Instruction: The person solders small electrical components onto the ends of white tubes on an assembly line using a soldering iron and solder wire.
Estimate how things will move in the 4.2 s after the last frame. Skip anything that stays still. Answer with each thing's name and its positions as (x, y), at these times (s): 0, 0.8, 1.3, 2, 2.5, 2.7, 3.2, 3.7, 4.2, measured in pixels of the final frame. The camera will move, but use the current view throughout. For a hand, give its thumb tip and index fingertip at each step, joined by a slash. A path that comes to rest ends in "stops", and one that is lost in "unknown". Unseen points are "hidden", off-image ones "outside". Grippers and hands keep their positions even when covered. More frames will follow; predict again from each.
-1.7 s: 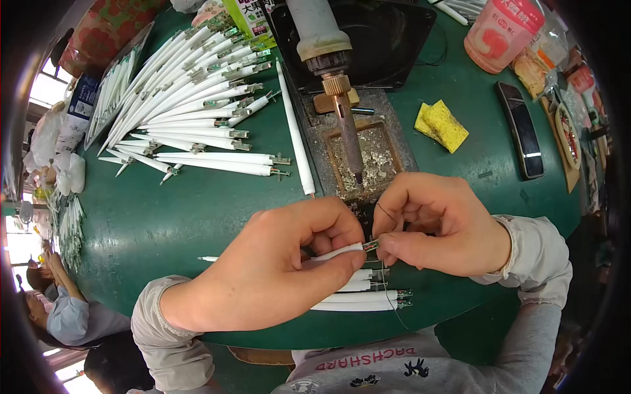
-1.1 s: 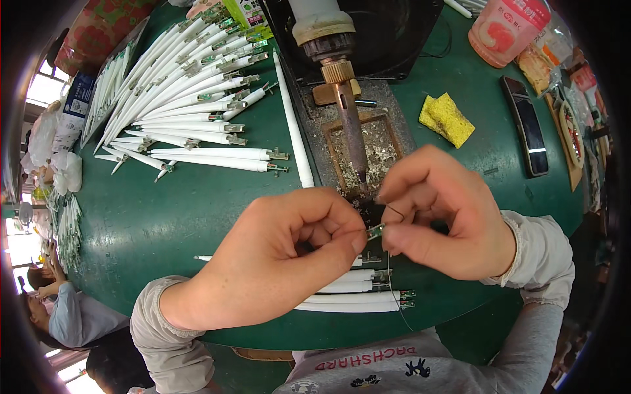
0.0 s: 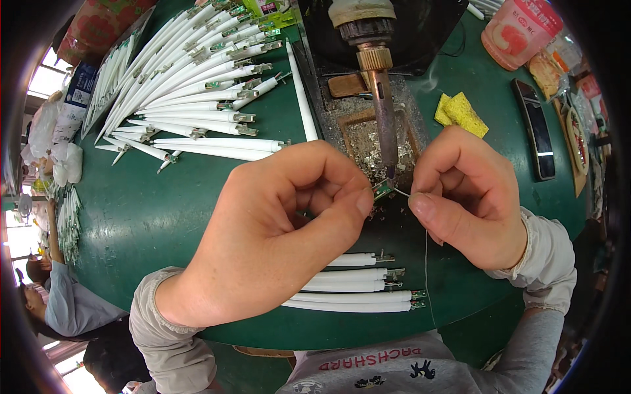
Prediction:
white tube with circuit board: (308, 219) (323, 213) (315, 212) (318, 224) (318, 256) (270, 254) (239, 237) stops
left hand: (362, 202)/(358, 194) (369, 212)/(362, 195) (368, 194)/(365, 186) (358, 221)/(356, 205) (358, 259)/(362, 245) (366, 265)/(372, 250) (186, 168)/(189, 154) (174, 169)/(178, 155) (378, 311)/(388, 282)
right hand: (418, 212)/(426, 191) (411, 200)/(413, 178) (415, 199)/(423, 177) (412, 212)/(422, 195) (411, 195)/(418, 190) (417, 197)/(425, 190) (416, 197)/(425, 192) (416, 208)/(425, 199) (405, 263)/(406, 235)

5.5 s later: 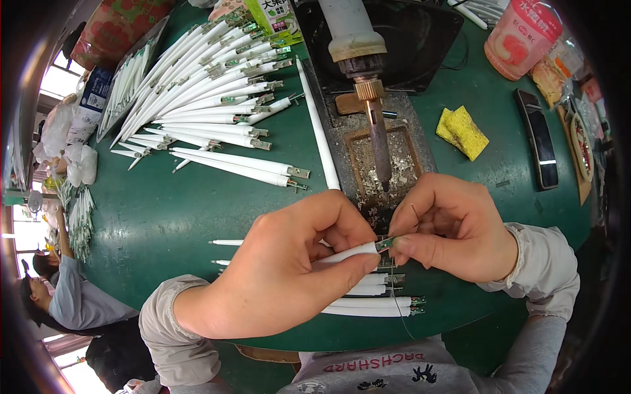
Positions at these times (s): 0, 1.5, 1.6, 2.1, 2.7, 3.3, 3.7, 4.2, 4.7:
thin solder wire: (392, 276) (403, 275) (408, 275) (421, 265) (418, 254) (415, 256) (414, 255) (409, 260) (408, 262)
white tube with circuit board: (320, 261) (333, 265) (334, 264) (316, 239) (319, 229) (316, 228) (320, 229) (318, 235) (323, 233)
left hand: (364, 264)/(360, 241) (361, 267)/(361, 253) (359, 266)/(358, 253) (368, 226)/(354, 213) (372, 210)/(353, 199) (363, 209)/(347, 200) (374, 214)/(355, 203) (370, 222)/(352, 211) (370, 230)/(356, 214)
right hand: (405, 249)/(404, 230) (406, 253)/(402, 240) (410, 250)/(408, 238) (413, 232)/(424, 220) (416, 214)/(424, 195) (415, 221)/(423, 202) (417, 219)/(424, 199) (406, 228)/(412, 195) (401, 228)/(404, 203)

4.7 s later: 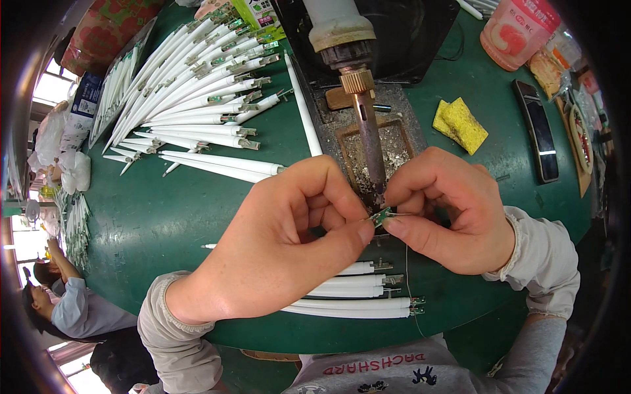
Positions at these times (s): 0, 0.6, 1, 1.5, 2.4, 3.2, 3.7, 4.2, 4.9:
thin solder wire: (406, 264) (404, 261) (401, 260) (434, 291) (507, 246) (450, 276) (461, 267) (469, 260) (423, 304)
white tube with circuit board: (210, 246) (210, 246) (210, 246) (210, 246) (210, 246) (329, 289) stops
white tube with circuit board: (315, 236) (313, 223) (314, 220) (310, 260) (300, 236) (325, 276) (332, 277) stops
yellow sponge: (464, 125) (464, 125) (464, 125) (464, 125) (488, 113) (379, 171) (420, 155) (459, 113) (459, 113)
bunch of white tubes: (340, 293) (340, 293) (340, 293) (340, 293) (328, 291) (330, 309) (339, 315) stops
left hand: (365, 232)/(349, 215) (364, 211)/(344, 195) (349, 207)/(332, 194) (355, 260)/(348, 239) (347, 309)/(341, 255) (365, 342)/(368, 311) (341, 324)/(334, 300) (119, 168)/(120, 159) (115, 170)/(115, 161)
right hand: (398, 228)/(400, 202) (403, 211)/(412, 190) (403, 211)/(414, 184) (403, 251)/(415, 234) (493, 134)/(499, 118) (414, 175)/(417, 161) (446, 166)/(455, 155) (453, 180)/(458, 165) (408, 273)/(403, 267)

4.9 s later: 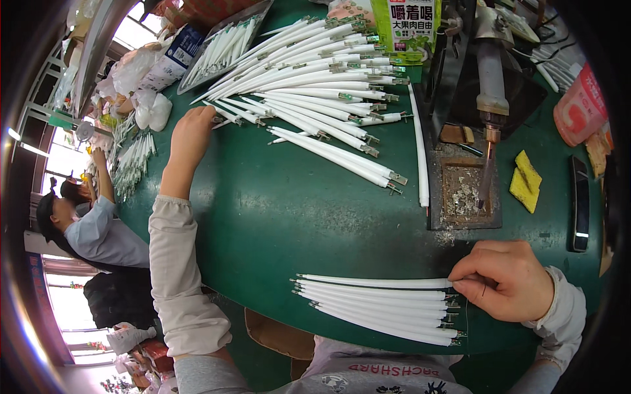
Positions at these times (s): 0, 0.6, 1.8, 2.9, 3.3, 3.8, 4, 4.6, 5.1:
thin solder wire: (467, 313) (459, 296) (465, 286) (466, 291) (466, 293) (467, 296) (467, 289) (487, 274) (484, 263)
white tube with circuit board: hidden (402, 260) (409, 261) (413, 266) (410, 268) (411, 267) (410, 265) (415, 238) (423, 221)
left hand: (206, 122)/(210, 115) (405, 265)/(419, 253) (433, 270)/(437, 257) (427, 273)/(441, 258) (429, 278)/(434, 265) (431, 276)/(438, 264) (433, 273)/(439, 260) (448, 248)/(443, 233) (458, 224)/(451, 212)
right hand: (463, 286)/(462, 279) (466, 278)/(468, 252) (469, 269)/(471, 253) (466, 273)/(465, 260) (464, 269)/(468, 260) (462, 266)/(469, 261) (464, 262)/(470, 253) (483, 254)/(493, 237) (483, 241)/(492, 227)

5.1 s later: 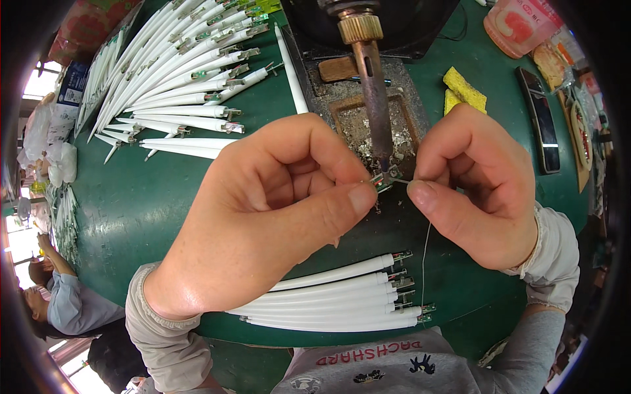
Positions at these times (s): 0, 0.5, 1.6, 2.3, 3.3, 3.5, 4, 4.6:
thin solder wire: (427, 238) (422, 239) (417, 240) (420, 248) (404, 240) (435, 247) (412, 252) (433, 249)
white tube with circuit board: (306, 209) (307, 208) (311, 212) (309, 220) (304, 201) (297, 208) (295, 207) (289, 211)
left hand: (365, 197)/(349, 181) (366, 198)/(347, 178) (363, 202)/(348, 185) (372, 217)/(355, 198) (353, 190)/(349, 176) (346, 202)/(347, 180) (362, 202)/(358, 187) (351, 203)/(350, 186)
right hand: (419, 206)/(429, 183) (418, 211)/(428, 181) (418, 206)/(432, 176) (406, 213)/(404, 182) (410, 195)/(421, 169) (420, 180)/(431, 164) (409, 196)/(411, 181) (414, 187)/(425, 181)

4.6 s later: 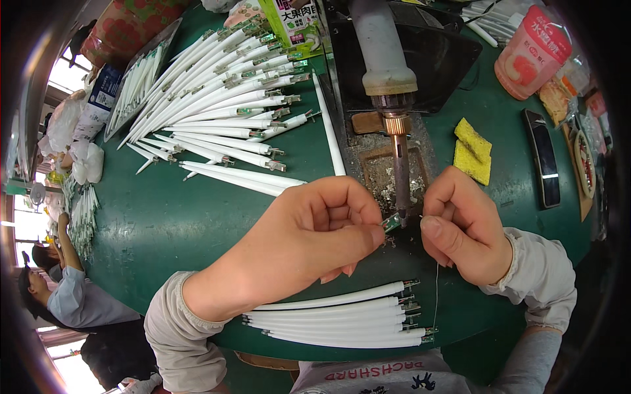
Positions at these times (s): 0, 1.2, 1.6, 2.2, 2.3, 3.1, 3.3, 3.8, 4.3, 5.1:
thin solder wire: (438, 274) (434, 273) (407, 288) (409, 278) (409, 279) (429, 269) (427, 267) (425, 264) (417, 284) (418, 279)
white tube with circuit board: (325, 239) (321, 280) stops
white tube with circuit board: (251, 174) (255, 174) (361, 268) (358, 265) (357, 267) (357, 235) (354, 233) (349, 232) (352, 250) (353, 257)
left hand: (375, 236)/(375, 222) (280, 202)/(283, 188) (361, 276)/(369, 254) (377, 276)/(379, 256) (378, 278)/(380, 258) (388, 235)/(370, 224) (387, 229)/(369, 218) (382, 227)/(367, 221) (392, 253)/(383, 242) (377, 262)/(374, 251)
right hand: (425, 224)/(433, 219) (422, 226)/(434, 218) (417, 263)/(416, 243) (421, 266)/(419, 241) (420, 267)/(418, 242) (424, 239)/(433, 225) (421, 235)/(432, 219) (423, 238)/(430, 220) (413, 250)/(413, 247) (407, 245)/(414, 235)

